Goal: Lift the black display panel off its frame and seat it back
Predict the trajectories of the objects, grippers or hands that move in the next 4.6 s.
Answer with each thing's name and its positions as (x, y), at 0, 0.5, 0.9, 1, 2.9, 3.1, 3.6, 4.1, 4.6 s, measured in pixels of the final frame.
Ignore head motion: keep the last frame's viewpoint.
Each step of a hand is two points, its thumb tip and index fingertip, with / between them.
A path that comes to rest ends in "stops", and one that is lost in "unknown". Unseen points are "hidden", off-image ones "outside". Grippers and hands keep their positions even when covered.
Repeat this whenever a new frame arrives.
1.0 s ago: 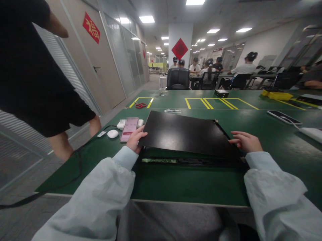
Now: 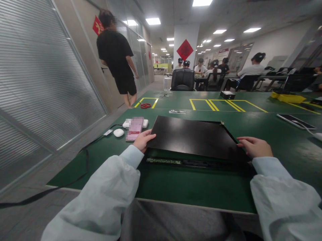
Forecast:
left hand: (158, 136)/(157, 130) (158, 137)/(156, 130) (158, 138)/(157, 130) (158, 138)/(156, 130) (158, 142)/(154, 138) (158, 142)/(155, 138) (157, 142)/(155, 138) (158, 141)/(155, 134) (155, 137)/(154, 134)

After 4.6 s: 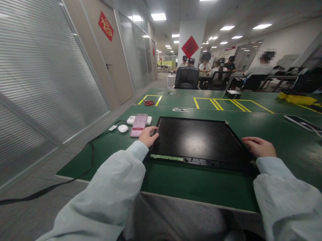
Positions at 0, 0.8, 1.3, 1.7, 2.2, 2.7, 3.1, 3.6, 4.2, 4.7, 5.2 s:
black display panel: (196, 138) (196, 138) (196, 136) (195, 137) (196, 135) (196, 134) (197, 134) (196, 134) (194, 134) (192, 133) (191, 132)
left hand: (158, 134)/(158, 131) (155, 139)/(159, 131) (156, 137)/(157, 126) (156, 136)/(154, 126) (156, 133)/(154, 123) (157, 130)/(155, 121) (159, 129)/(156, 123) (160, 130)/(161, 123) (161, 132)/(162, 125) (160, 133)/(160, 126) (158, 130)/(159, 123)
right hand: (244, 142)/(242, 141) (236, 144)/(235, 142) (236, 145)/(234, 142) (236, 145)/(234, 141) (236, 145)/(235, 142) (237, 145)/(234, 142) (237, 144)/(234, 142) (237, 145)/(235, 142) (235, 145)/(233, 142) stops

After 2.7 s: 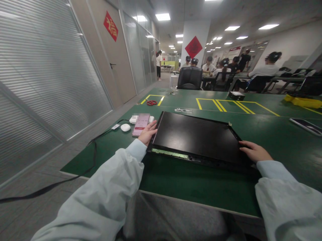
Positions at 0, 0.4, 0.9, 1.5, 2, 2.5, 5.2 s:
left hand: (159, 130)/(157, 120) (160, 129)/(158, 123) (162, 129)/(163, 123) (163, 132)/(164, 125) (162, 133)/(162, 126) (160, 130)/(161, 123) (167, 131)/(166, 138)

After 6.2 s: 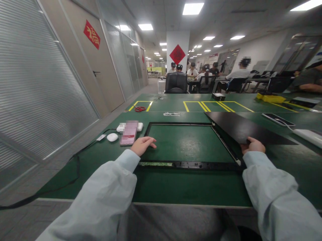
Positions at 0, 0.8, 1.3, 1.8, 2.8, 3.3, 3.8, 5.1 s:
black display panel: (244, 127) (244, 128) (244, 128) (245, 127) (220, 125) (209, 124) (192, 130) (181, 135)
left hand: (157, 139)/(155, 143) (154, 137)/(150, 135) (156, 139)/(153, 138) (157, 139)/(152, 137) (156, 139)/(152, 137) (148, 130)/(150, 134) (150, 136)/(149, 133) (145, 139)/(141, 136)

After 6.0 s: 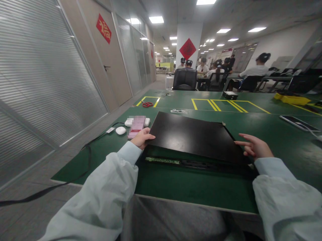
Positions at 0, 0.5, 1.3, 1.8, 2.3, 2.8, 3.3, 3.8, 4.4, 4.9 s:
left hand: (156, 138)/(149, 134) (156, 139)/(149, 134) (159, 136)/(152, 134) (159, 136)/(151, 135) (158, 136)/(152, 135) (158, 133)/(152, 135) (159, 133)/(155, 130) (158, 135)/(152, 132) (157, 141)/(152, 138) (156, 141)/(153, 138)
right hand: (240, 137)/(239, 136) (238, 138)/(236, 135) (236, 138)/(237, 133) (235, 142)/(236, 135) (235, 142)/(234, 137) (234, 141)/(233, 138) (234, 142)/(232, 139) stops

